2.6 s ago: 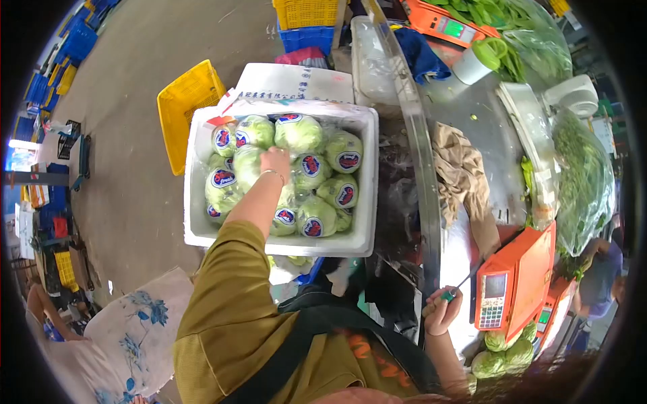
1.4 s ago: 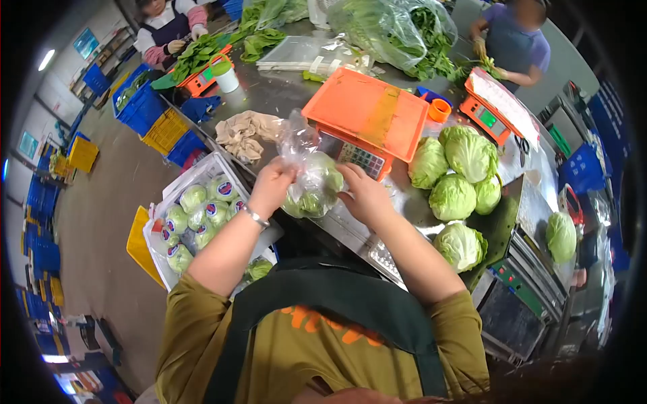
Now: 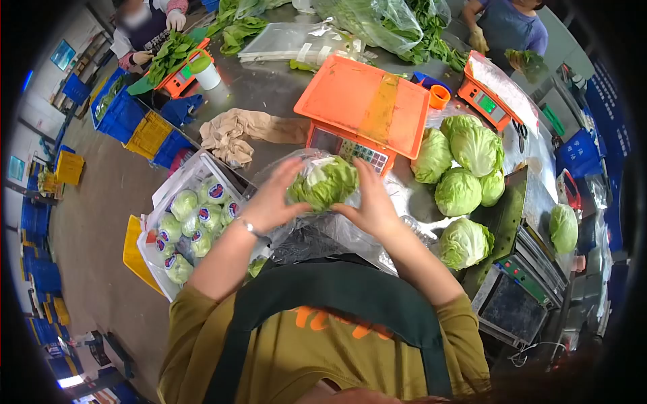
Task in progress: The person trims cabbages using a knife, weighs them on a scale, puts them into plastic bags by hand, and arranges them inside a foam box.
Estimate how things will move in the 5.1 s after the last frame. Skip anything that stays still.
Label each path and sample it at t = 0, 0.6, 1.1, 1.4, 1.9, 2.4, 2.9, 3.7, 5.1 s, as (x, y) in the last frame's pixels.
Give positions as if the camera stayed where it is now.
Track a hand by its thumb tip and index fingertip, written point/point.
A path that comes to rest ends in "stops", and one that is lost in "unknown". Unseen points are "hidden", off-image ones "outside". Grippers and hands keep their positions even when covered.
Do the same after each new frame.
large green lettuce head: (323, 183) (338, 205) (326, 243) (307, 238) (299, 241) (297, 241) (296, 241) (300, 246) (297, 238)
curved knife with wooden handle: hidden hidden hidden (375, 204) (375, 204) (364, 193) (343, 225) (342, 244) (362, 189)
clear plastic lettuce bag: (315, 207) (340, 178) (325, 190) (313, 199) stops
white paper wrap: (321, 162) (338, 191) (335, 213) (318, 233) (318, 223) (307, 218) (328, 191) stops
left hand: (296, 201)/(296, 170) (317, 185)/(321, 176) (302, 193)/(337, 203) (299, 203)/(315, 197) (279, 218)/(292, 207) (272, 217)/(282, 206) (279, 219)/(284, 206) (285, 228)/(286, 215) (271, 209)/(277, 208)
right hand: (339, 205)/(358, 163) (351, 195)/(364, 180) (346, 196)/(338, 188) (326, 246)/(316, 227) (347, 195)/(360, 167) (366, 200)/(369, 183) (353, 240)/(358, 223) (347, 255)/(357, 245) (316, 249)/(318, 200)

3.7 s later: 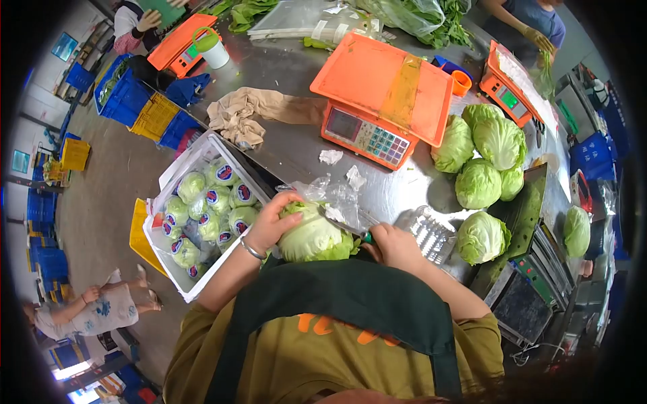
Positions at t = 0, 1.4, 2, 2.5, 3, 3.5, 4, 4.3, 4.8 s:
large green lettuce head: (314, 234) (312, 227) (392, 172) (410, 151) (374, 139) (411, 79) (405, 81) stops
curved knife with wooden handle: (362, 235) (382, 176) (382, 176) (382, 176) (382, 176) (382, 176) (383, 170) (395, 180) (351, 186)
clear plastic lettuce bag: (332, 196) (332, 196) (265, 245) (245, 270) (203, 356) hidden hidden hidden hidden
white paper wrap: (355, 178) (355, 178) (355, 178) (355, 178) (355, 178) (351, 175) (348, 172) (354, 171) (256, 127)
left hand: (300, 217)/(301, 202) (285, 196)/(291, 194) (234, 249)/(237, 247) (223, 265)/(224, 262) (333, 141)/(331, 101) (400, 65)/(398, 56) (346, 175)/(334, 155) (357, 180)/(350, 165) (273, 135)/(270, 117)
right hand: (365, 246)/(376, 237) (334, 240)/(338, 187) (424, 163)/(391, 147) (443, 167)/(413, 149) (432, 131)/(385, 126) (444, 76)/(425, 73) (398, 188)/(405, 178) (406, 198)/(412, 194) (414, 163)/(420, 148)

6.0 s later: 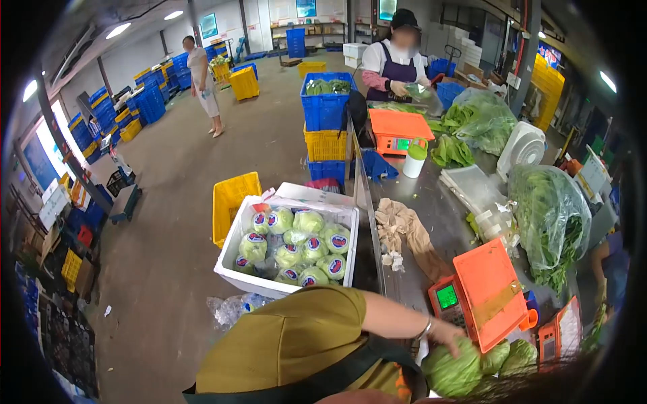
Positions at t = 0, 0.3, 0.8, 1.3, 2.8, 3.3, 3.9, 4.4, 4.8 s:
large green lettuce head: (453, 367) (438, 390) hidden hidden hidden hidden hidden hidden (429, 401)
curved knife with wooden handle: (415, 334) (415, 334) (415, 334) (422, 327) (412, 315) (412, 316) (410, 316) (413, 316) (417, 320)
clear plastic tray: hidden hidden (422, 273) (416, 236) stops
left hand: (455, 360)/(467, 351) (435, 390)/(440, 373) (378, 340)/(388, 331) (281, 344)/(279, 339) (237, 347)/(239, 342) (236, 344)/(238, 340) (237, 345)/(236, 344) (237, 345)/(235, 344) (221, 331)/(221, 331)
right hand: (472, 349)/(477, 345) (487, 393)/(488, 386) (437, 282)/(431, 275) (411, 335)/(433, 321) (397, 321)/(409, 314) (398, 322)/(410, 315) (396, 321)/(404, 318) (398, 322)/(407, 317) (401, 321)/(407, 322)

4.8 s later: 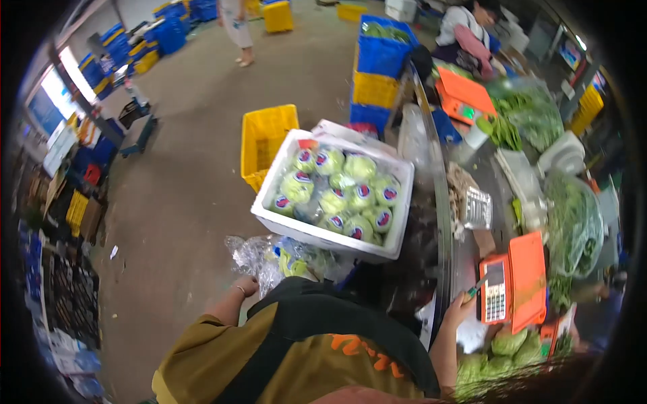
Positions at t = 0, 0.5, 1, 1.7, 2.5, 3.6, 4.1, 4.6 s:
pale green lettuce head: (297, 187) (297, 187) (325, 175) (338, 193) (456, 296) (477, 312) (467, 301) (475, 310)
curved knife with wooden handle: (472, 292) (473, 291) (471, 292) (464, 298) (477, 307) hidden (476, 307) (476, 307)
clear plastic lettuce bag: (298, 183) (298, 183) (321, 168) (336, 185) (459, 273) (477, 306) (448, 294) (463, 302)
white paper wrap: hidden hidden hidden hidden (459, 287) hidden (479, 299) hidden
left hand: (258, 284)/(257, 283) (298, 187)/(283, 180) (325, 178)/(314, 164) (326, 187)/(324, 189) (462, 271)/(461, 269) (464, 298)/(472, 296) (396, 247)/(395, 245) (469, 298)/(476, 291)
right hand: (463, 292)/(466, 293) (462, 290)/(465, 295) (460, 290)/(464, 295) (455, 294)/(458, 298) (465, 337)/(470, 333) (492, 324)/(491, 318) (484, 369)/(487, 355) (502, 313)/(504, 310)

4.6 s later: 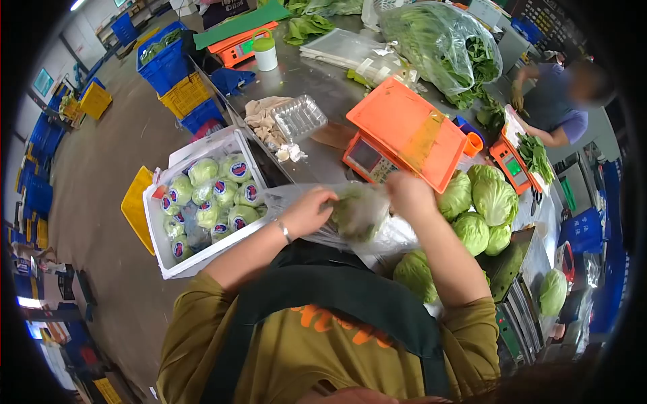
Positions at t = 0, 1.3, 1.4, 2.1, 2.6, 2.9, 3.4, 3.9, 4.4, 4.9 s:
pale green lettuce head: (359, 212) (320, 329) (313, 326) (176, 312) (188, 298) (210, 295) (220, 297) (210, 304) stops
curved knife with wooden handle: (378, 198) (378, 198) (378, 198) (378, 198) (378, 198) (378, 198) (378, 198) (370, 194) (368, 191) (258, 303)
clear plastic lettuce bag: (339, 214) (266, 271) (275, 258) (234, 276) (254, 263) stops
white paper wrap: hidden (352, 275) (346, 271) (169, 321) (208, 298) (217, 304) (227, 276) hidden hidden hidden
left hand: (331, 211)/(335, 197) (216, 311)/(218, 312) (214, 302)/(213, 300) (148, 316)/(159, 297) (161, 288)/(183, 276) (188, 279)/(205, 273) (197, 281)/(210, 273) (179, 300)/(196, 287) (185, 291)/(191, 281) (191, 293)/(198, 280)
right hand: (392, 192)/(393, 186) (331, 277)/(296, 281) (316, 281)/(284, 285) (214, 275)/(219, 272) (199, 313)/(182, 285) (226, 309)/(209, 294) (224, 276)/(211, 275) (335, 215)/(341, 201) (359, 212)/(364, 198) (246, 316)/(245, 303)

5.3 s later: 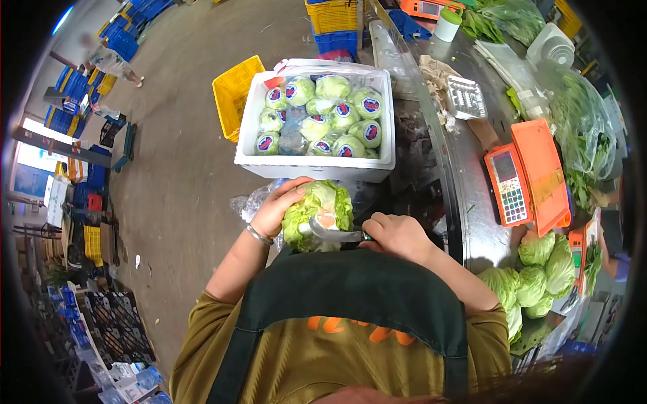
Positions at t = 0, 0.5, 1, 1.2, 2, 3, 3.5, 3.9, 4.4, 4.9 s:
pale green lettuce head: (317, 215) (322, 218) (321, 217) (316, 219) (306, 199) (560, 187) (560, 198) (560, 198) (565, 191) (563, 193)
curved knife with wooden handle: (359, 236) (375, 229) (381, 220) (392, 217) (478, 196) (483, 221) stops
left hand: (301, 191)/(314, 182) (306, 196)/(318, 185) (303, 196)/(314, 185) (296, 199)/(308, 186) (275, 182)/(308, 175) (449, 392)/(474, 387) outside outside outside outside
right hand: (363, 245)/(374, 231) (375, 239)/(387, 228) (382, 230)/(391, 220) (387, 227)/(396, 216) (465, 204)/(484, 192) (567, 188)/(568, 195) (597, 232)/(604, 240) (570, 226)/(594, 227) (552, 205)/(580, 193) (557, 202)/(572, 204)

